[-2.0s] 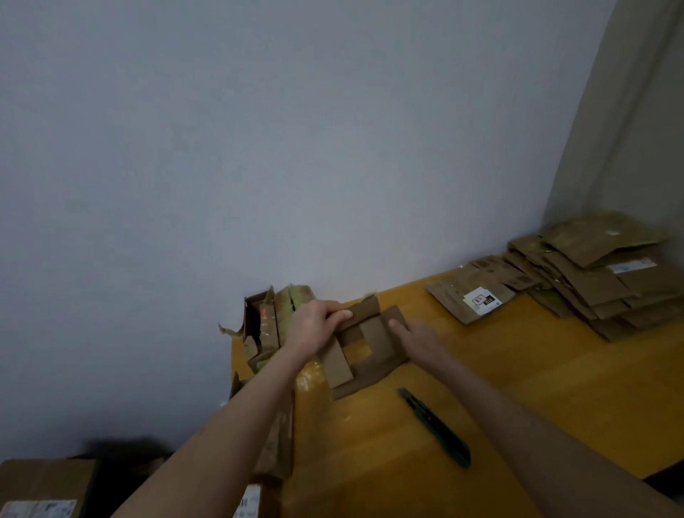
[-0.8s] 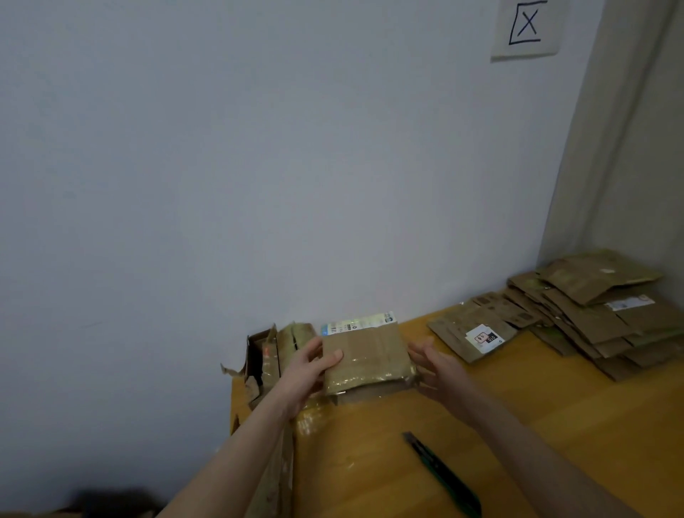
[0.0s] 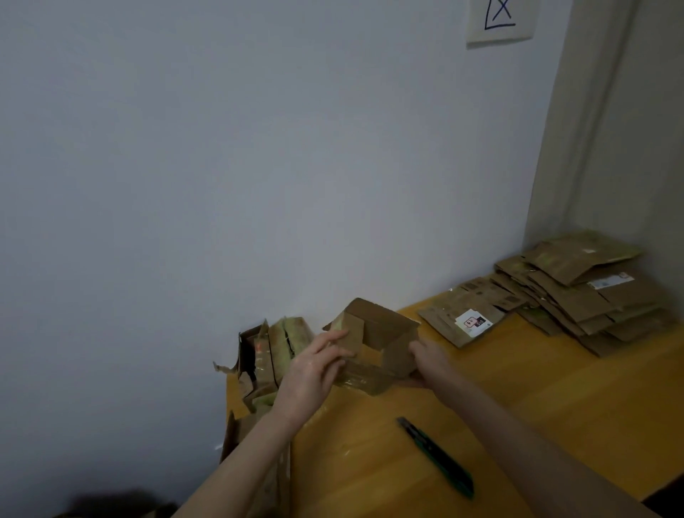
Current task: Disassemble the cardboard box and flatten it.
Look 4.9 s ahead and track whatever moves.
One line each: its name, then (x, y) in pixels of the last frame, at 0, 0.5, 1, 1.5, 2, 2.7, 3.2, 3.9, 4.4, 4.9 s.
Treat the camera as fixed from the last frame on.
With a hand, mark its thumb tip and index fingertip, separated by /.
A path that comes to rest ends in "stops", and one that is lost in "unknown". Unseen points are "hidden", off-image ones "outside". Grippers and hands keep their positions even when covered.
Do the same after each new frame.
small cardboard box with barcode label: (373, 346) (359, 351) (380, 359) (381, 393) (353, 459) (384, 455) (387, 463) (367, 413) (435, 367) (518, 333)
left hand: (343, 361)/(353, 356) (351, 357)/(334, 351) (330, 364)/(339, 367) (333, 376)/(322, 368) (325, 450)/(311, 455) (372, 450)/(363, 417) (382, 464)/(370, 438) (341, 398)/(337, 403) (402, 351)/(389, 347) (506, 331)/(487, 331)
right hand: (406, 347)/(397, 347) (395, 347)/(384, 354) (423, 349)/(412, 347) (411, 393)/(420, 384) (397, 447)/(398, 438) (385, 448)/(382, 416) (381, 456)/(383, 422) (413, 448)/(421, 413) (461, 365)/(484, 341) (541, 321)/(553, 293)

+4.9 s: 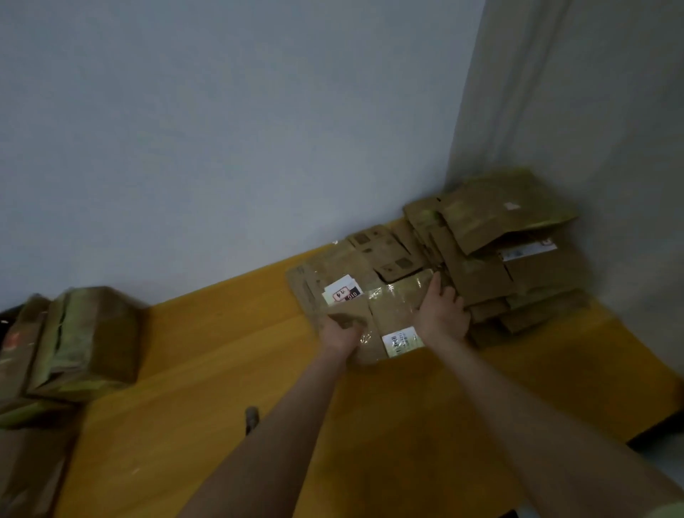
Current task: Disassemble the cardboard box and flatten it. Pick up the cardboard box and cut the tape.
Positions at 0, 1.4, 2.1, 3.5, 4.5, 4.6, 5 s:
small cardboard box with barcode label: (387, 319) (404, 306) stops
cardboard box covered in yellowish tape: (88, 344) (82, 334) (107, 345) (169, 414) (164, 409) stops
green and black utility knife: (252, 421) (252, 421) (252, 421) (252, 421) (254, 447) (248, 464) (221, 454)
left hand: (363, 323)/(346, 317) (55, 390)/(35, 348) (69, 379)/(73, 356) (84, 436)/(108, 414) (142, 461)/(154, 381) (141, 459)/(155, 379) (132, 469)/(152, 382)
right hand: (417, 306)/(442, 269) (66, 393)/(108, 342) (105, 390)/(121, 373) (126, 441)/(182, 432) (245, 485)/(259, 469) (232, 472)/(248, 465) (190, 464)/(208, 432)

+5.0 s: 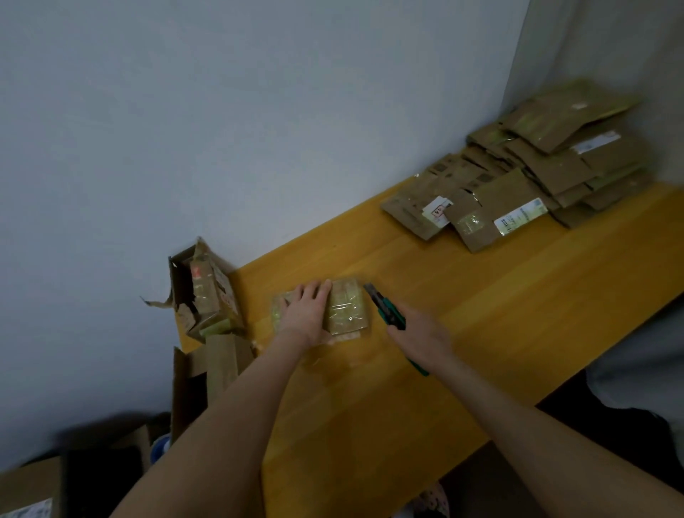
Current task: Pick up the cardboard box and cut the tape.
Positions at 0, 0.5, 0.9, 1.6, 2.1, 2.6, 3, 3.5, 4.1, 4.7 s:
cardboard box covered in yellowish tape: (321, 311) (322, 311) (321, 312) (320, 315) (321, 331) (313, 323) (315, 324) (313, 322) (308, 322) (303, 318)
green and black utility knife: (395, 324) (400, 325) (402, 333) (417, 353) (364, 297) (347, 289) (357, 326) (346, 329) (342, 327) (362, 356)
left hand: (332, 341)/(327, 278) (333, 341)/(327, 278) (333, 340)/(328, 279) (335, 338)/(327, 278) (317, 315)/(293, 302) (299, 299)/(284, 275) (302, 295)/(293, 272) (302, 296)/(292, 275) (299, 294)/(287, 278) (285, 293)/(270, 278)
right hand: (388, 321)/(388, 303) (388, 322)/(383, 294) (387, 330)/(381, 308) (398, 353)/(397, 331) (348, 298)/(352, 296) (330, 288)/(336, 296) (341, 329)/(343, 304) (336, 333)/(335, 296) (330, 331)/(327, 294) (349, 360)/(349, 338)

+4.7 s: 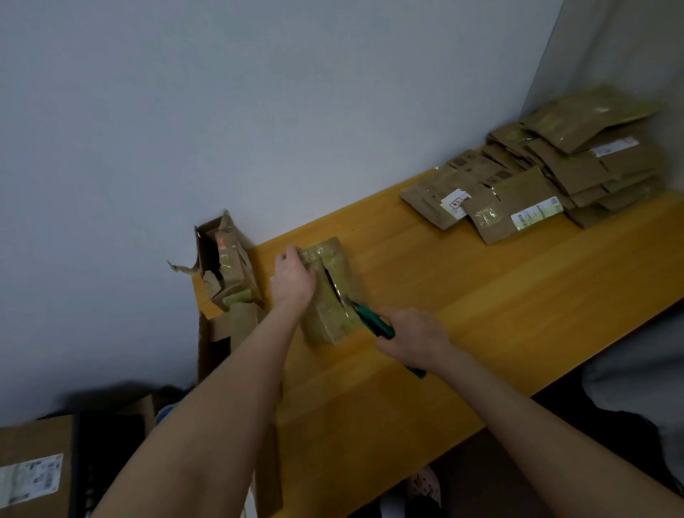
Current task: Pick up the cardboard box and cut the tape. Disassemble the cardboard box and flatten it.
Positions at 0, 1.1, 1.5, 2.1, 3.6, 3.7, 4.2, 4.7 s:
cardboard box covered in yellowish tape: (329, 290) (335, 304) (340, 307) (340, 307) (344, 317) (343, 317) (343, 318) (358, 295)
green and black utility knife: (383, 331) (393, 291) (428, 329) (430, 341) (420, 309) stops
left hand: (313, 265)/(299, 250) (368, 330)/(356, 264) (367, 335)/(360, 272) (368, 332)/(360, 270) (356, 318)/(309, 280) (354, 318)/(311, 282) (330, 301)/(323, 304) (332, 274)/(332, 294)
right hand: (375, 329)/(374, 310) (390, 285)/(385, 291) (416, 324)/(417, 310) (417, 342)/(412, 318) (353, 311)/(363, 323) (354, 312)/(362, 322) (360, 312)/(370, 325) (352, 286)/(393, 267)

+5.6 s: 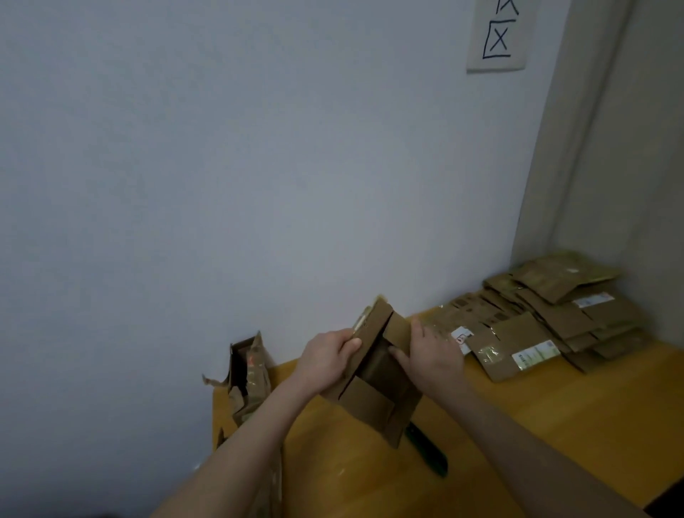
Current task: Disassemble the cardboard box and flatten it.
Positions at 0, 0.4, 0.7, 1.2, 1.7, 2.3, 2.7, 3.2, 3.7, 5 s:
cardboard box covered in yellowish tape: (376, 371) (363, 359) (347, 365) (357, 383) (371, 400) (367, 412) (370, 406) (359, 421) (371, 400) (385, 462)
left hand: (358, 335)/(354, 354) (337, 357)/(291, 351) (322, 375)/(312, 368) (319, 366)/(324, 380) (343, 383)/(327, 358) (336, 430)/(339, 429) (351, 436)/(350, 428) (355, 414)/(327, 407) (328, 392)/(337, 408) (344, 482)/(320, 449)
right hand: (389, 344)/(414, 312) (403, 340)/(406, 366) (398, 362)/(393, 369) (416, 384)/(407, 384) (392, 405)/(401, 373) (392, 394)/(409, 399) (392, 405)/(400, 412) (406, 395)/(400, 411) (418, 383)/(416, 381) (397, 456)/(402, 413)

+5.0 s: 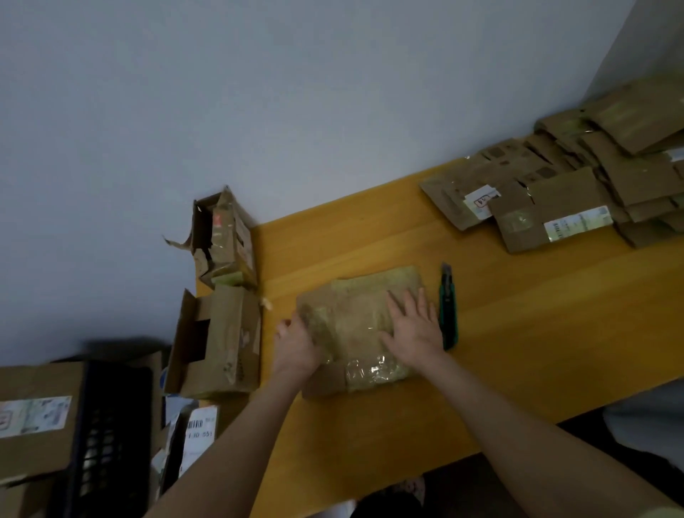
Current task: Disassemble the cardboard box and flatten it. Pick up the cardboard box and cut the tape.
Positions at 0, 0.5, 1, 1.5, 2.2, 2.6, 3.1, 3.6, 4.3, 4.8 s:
cardboard box covered in yellowish tape: (361, 331) (359, 321) (357, 324) (359, 328) (355, 333) (357, 332) (431, 253) (527, 139) (553, 134) (511, 151)
left hand: (317, 346)/(295, 314) (358, 329)/(351, 302) (358, 332)/(350, 305) (355, 357)/(346, 330) (323, 343)/(300, 315) (315, 319)/(286, 319) (369, 262)/(355, 250) (451, 167)/(438, 166) (466, 194)/(449, 180) (336, 226)/(311, 200)
right hand: (375, 327)/(387, 286) (359, 325)/(365, 294) (358, 326)/(364, 293) (366, 349)/(373, 320) (396, 331)/(410, 298) (394, 318)/(432, 294) (489, 240)/(531, 212) (508, 192)/(536, 140) (496, 184)/(497, 165) (358, 226)/(356, 208)

